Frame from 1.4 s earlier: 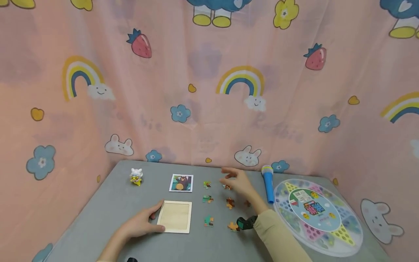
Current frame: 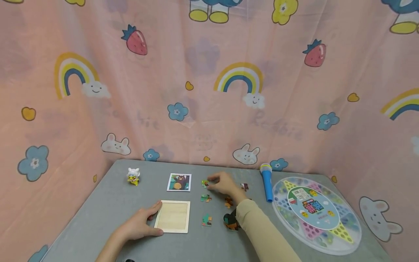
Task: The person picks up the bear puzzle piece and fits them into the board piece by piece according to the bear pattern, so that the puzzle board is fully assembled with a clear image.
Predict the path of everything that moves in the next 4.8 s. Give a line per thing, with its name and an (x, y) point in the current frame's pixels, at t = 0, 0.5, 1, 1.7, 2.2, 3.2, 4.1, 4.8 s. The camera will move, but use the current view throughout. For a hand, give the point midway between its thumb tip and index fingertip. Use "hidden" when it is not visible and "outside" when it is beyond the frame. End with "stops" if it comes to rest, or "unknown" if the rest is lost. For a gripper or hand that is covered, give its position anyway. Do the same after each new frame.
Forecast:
yellow-green corner puzzle piece: (206, 183) (205, 183) (206, 181) (205, 179) (207, 182) (200, 190) (180, 193) (167, 205)
right hand: (213, 182) (212, 182) (214, 180) (213, 180) (214, 182) (207, 190) (188, 194) (176, 204)

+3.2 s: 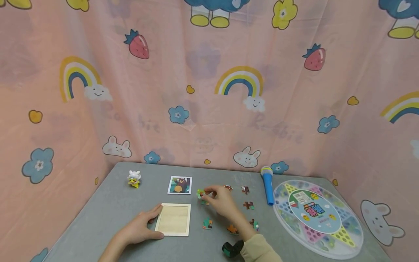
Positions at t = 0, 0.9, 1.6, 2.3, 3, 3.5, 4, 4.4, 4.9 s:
yellow-green corner puzzle piece: (201, 193) (181, 196) (168, 208) stops
right hand: (208, 193) (188, 197) (176, 207) (176, 209) (180, 205) (213, 187) (228, 183) (235, 185) (234, 188)

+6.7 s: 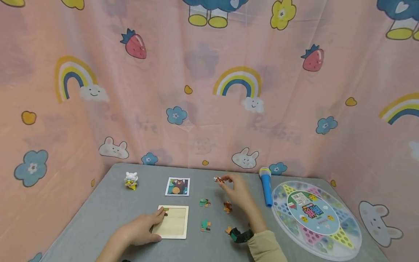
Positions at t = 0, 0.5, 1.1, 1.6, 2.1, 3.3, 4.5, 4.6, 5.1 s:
brown bear-face puzzle piece: (219, 180) (204, 192) (176, 207) (172, 211) stops
right hand: (225, 180) (211, 191) (183, 206) (180, 211) (180, 212) (238, 183) (252, 189) stops

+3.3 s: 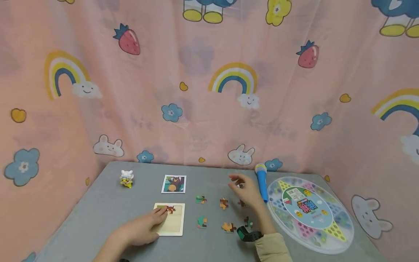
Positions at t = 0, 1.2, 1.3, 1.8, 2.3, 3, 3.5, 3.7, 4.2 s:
dark purple and white corner puzzle piece: hidden (240, 187) (240, 187) (239, 188) (240, 189) (241, 183) (237, 175) (234, 176) (217, 186)
right hand: (234, 180) (248, 185) (248, 185) (247, 186) (247, 187) (247, 182) (244, 175) (241, 176) (224, 186)

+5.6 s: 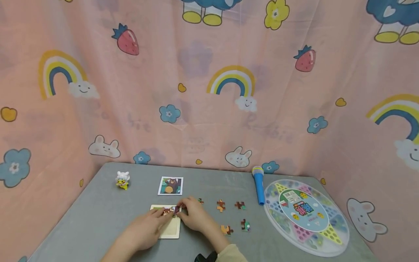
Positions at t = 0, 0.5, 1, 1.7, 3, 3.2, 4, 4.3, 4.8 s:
left hand: (174, 219) (173, 220) (173, 220) (170, 221) (160, 222) (160, 224) (161, 226) stops
right hand: (183, 210) (183, 211) (182, 211) (181, 211) (199, 197) (205, 197) (204, 201) (203, 201) (205, 198)

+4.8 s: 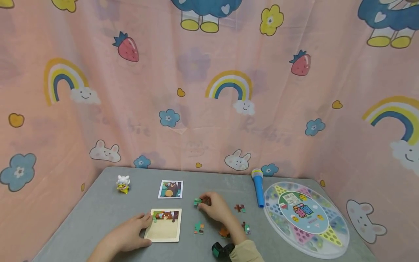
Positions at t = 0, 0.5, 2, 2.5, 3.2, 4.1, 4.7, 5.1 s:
teal-green edge puzzle piece: (198, 202) (201, 193) (164, 213) (157, 221) stops
right hand: (205, 201) (207, 194) (173, 213) (163, 223) (162, 223) (165, 226) (169, 219) (190, 202)

